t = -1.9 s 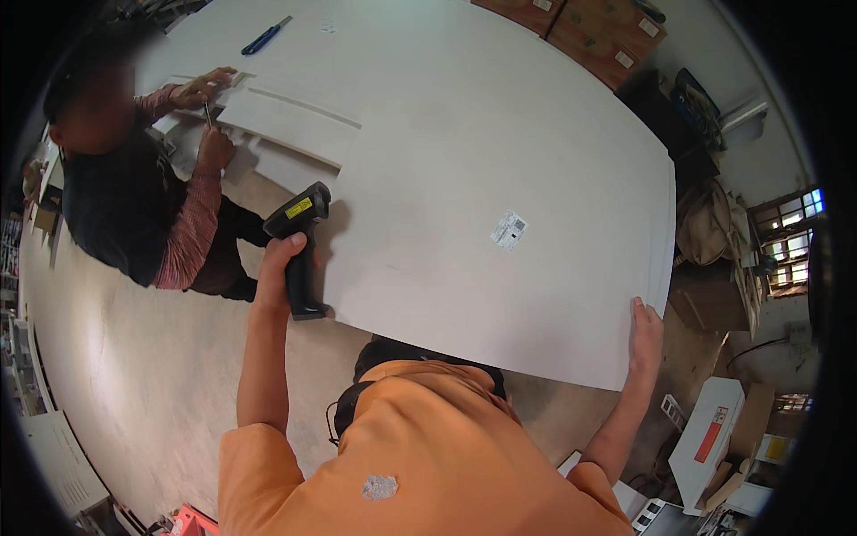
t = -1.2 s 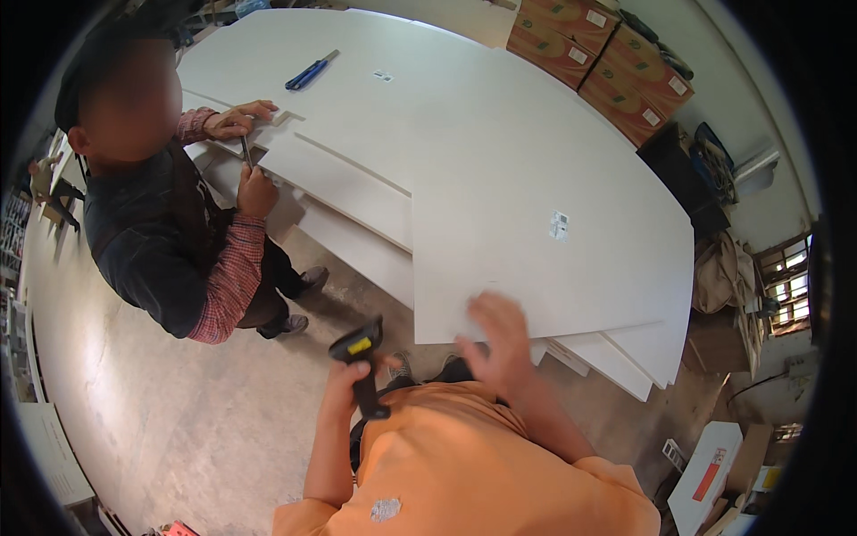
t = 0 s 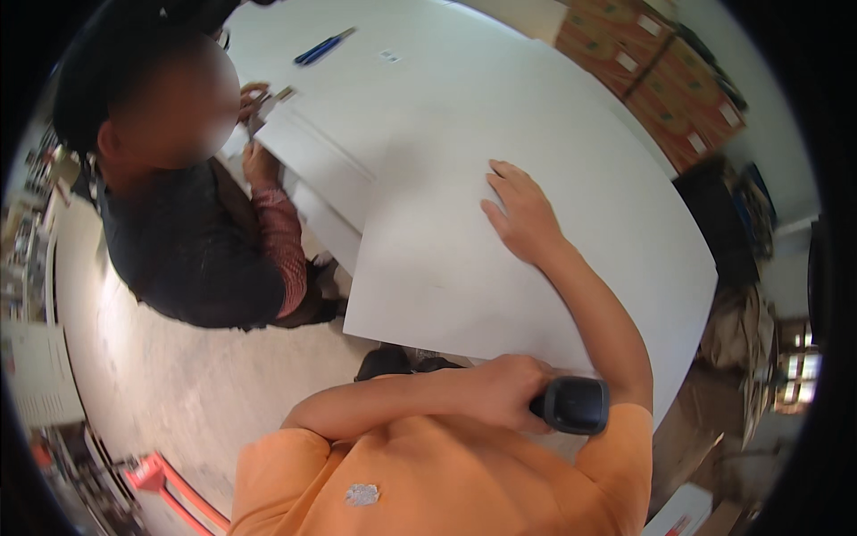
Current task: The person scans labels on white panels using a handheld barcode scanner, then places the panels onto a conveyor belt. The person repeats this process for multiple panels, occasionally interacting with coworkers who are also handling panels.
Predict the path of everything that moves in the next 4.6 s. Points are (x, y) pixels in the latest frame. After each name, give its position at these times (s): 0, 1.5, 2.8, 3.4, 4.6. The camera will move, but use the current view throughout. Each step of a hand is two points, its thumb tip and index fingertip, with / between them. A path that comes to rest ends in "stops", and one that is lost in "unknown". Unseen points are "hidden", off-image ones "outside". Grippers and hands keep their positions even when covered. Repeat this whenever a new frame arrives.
black handheld barcode scanner: (572, 405) (580, 364) (564, 358) (555, 359) (470, 413)
left hand: (545, 426)/(555, 402) (564, 389)/(558, 372) (550, 387)/(550, 367) (537, 391)/(557, 357) (483, 412)/(497, 388)
right hand: (488, 201)/(492, 175) (468, 221)/(461, 199) (503, 226)/(500, 208) (561, 173)/(562, 160) (594, 327)/(574, 323)

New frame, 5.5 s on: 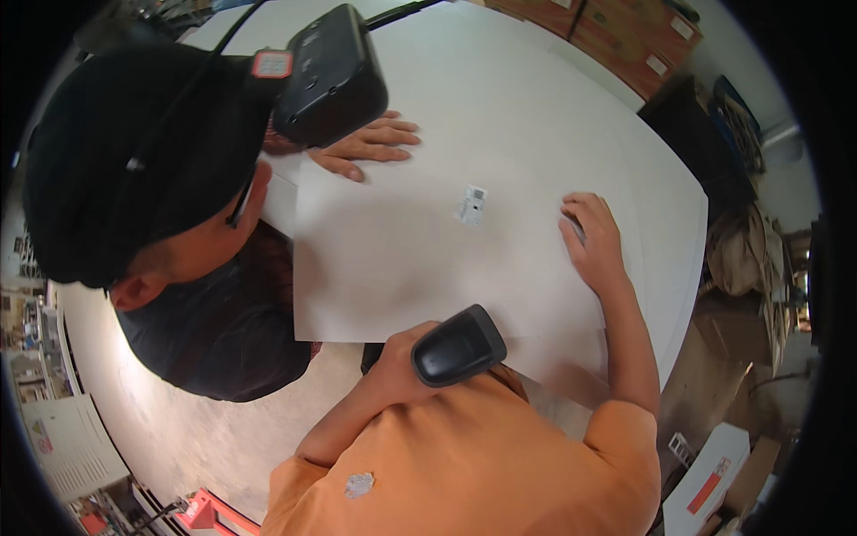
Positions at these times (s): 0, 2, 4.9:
black handheld barcode scanner: (457, 347) (462, 344) (582, 375)
left hand: (461, 373)/(459, 335) (471, 360)/(464, 321) (584, 384)/(585, 379)

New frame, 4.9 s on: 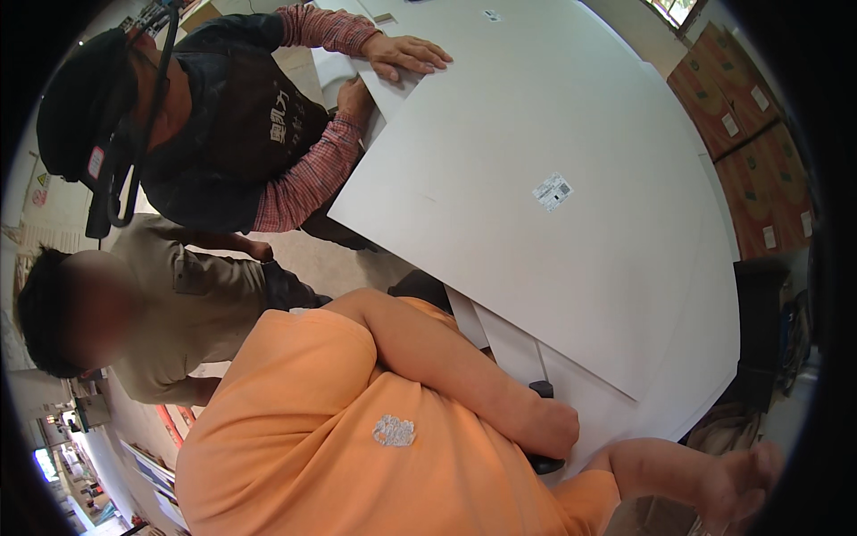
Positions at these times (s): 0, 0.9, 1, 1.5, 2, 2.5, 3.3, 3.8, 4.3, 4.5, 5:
black handheld barcode scanner: (542, 435) (557, 441) (556, 443) (555, 447) (556, 446) (539, 390) (538, 441) (536, 442) (536, 444) (540, 447) (544, 452)

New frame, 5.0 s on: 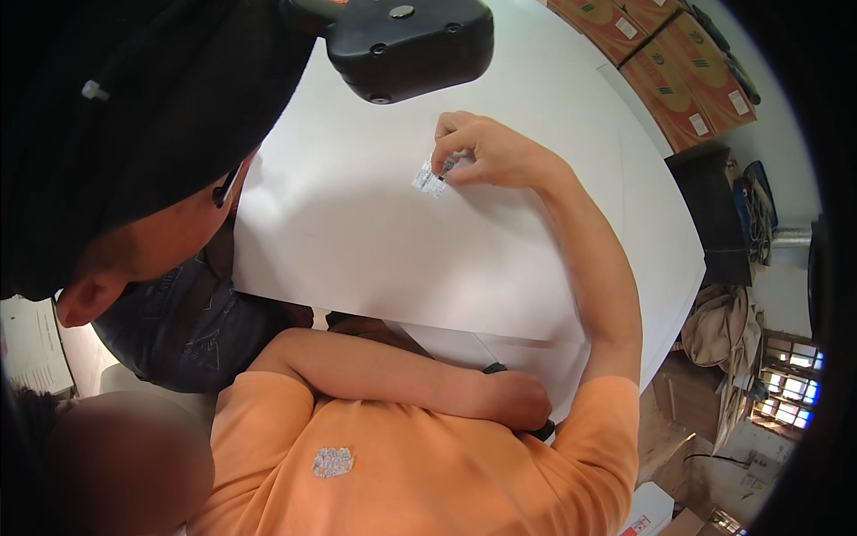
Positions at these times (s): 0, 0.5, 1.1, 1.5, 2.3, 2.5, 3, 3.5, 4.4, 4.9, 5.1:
right hand: (455, 176)/(448, 174) (454, 178)/(448, 175) (500, 116)/(499, 114) (465, 168)/(453, 162) (463, 197)/(450, 196) (443, 309)/(432, 302) (532, 88)/(536, 76) (479, 205)/(463, 193) (479, 197)/(457, 188) (478, 196)/(454, 190) (480, 191)/(456, 181)

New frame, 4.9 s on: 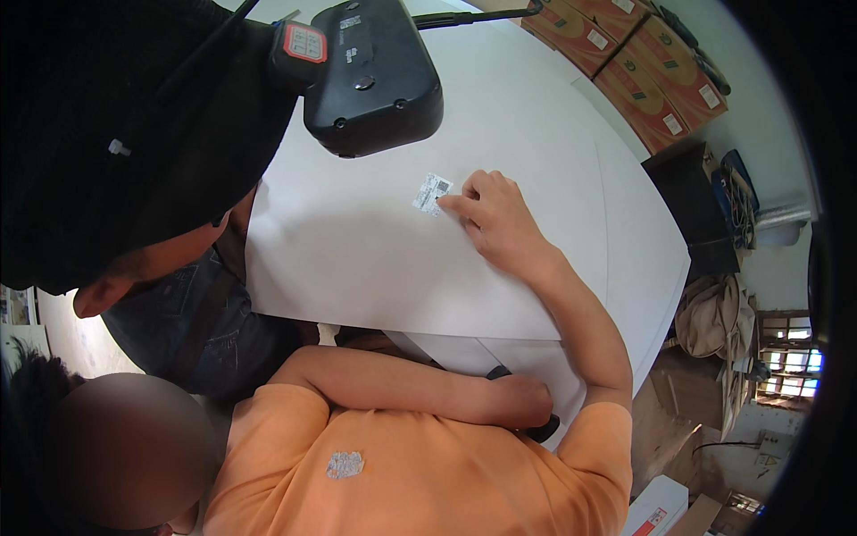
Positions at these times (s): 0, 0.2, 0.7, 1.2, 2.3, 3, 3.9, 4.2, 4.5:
right hand: (470, 212)/(448, 208) (472, 207)/(450, 200) (461, 222)/(435, 215) (474, 212)/(451, 204) (457, 262)/(439, 261) (458, 211)/(445, 201) (463, 216)/(451, 210) stops

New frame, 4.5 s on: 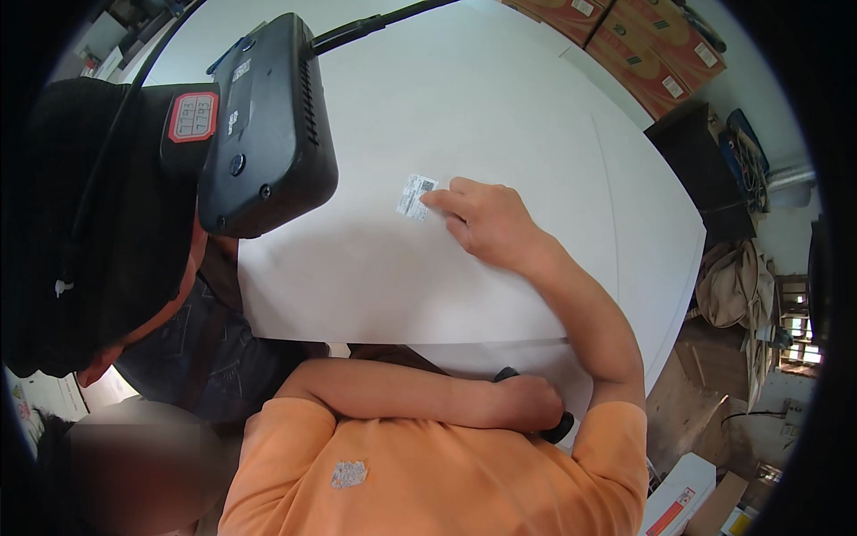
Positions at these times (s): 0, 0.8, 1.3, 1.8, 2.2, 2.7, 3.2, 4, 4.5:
black handheld barcode scanner: (550, 417) (543, 418) (540, 415) (542, 415) (553, 424) (565, 471) (535, 457) (374, 335) (468, 327)
white panel with barcode label: (419, 193) (419, 193) (419, 193) (419, 193) (419, 193) (419, 193) (423, 191) (481, 251) (487, 347)
left hand: (535, 414)/(534, 408) (529, 418)/(532, 412) (524, 404)/(529, 398) (529, 404)/(531, 397) (537, 427)/(533, 424) (549, 467)/(551, 463) (526, 472)/(530, 444) (393, 340)/(394, 335) (478, 360)/(472, 348)
right hand: (457, 215)/(436, 205) (452, 222)/(434, 206) (523, 333)/(533, 277) (473, 96)/(484, 70) (651, 163)/(665, 160) (646, 318)/(659, 299) (591, 328)/(607, 296) (591, 388)/(621, 364) (600, 441)/(629, 426)

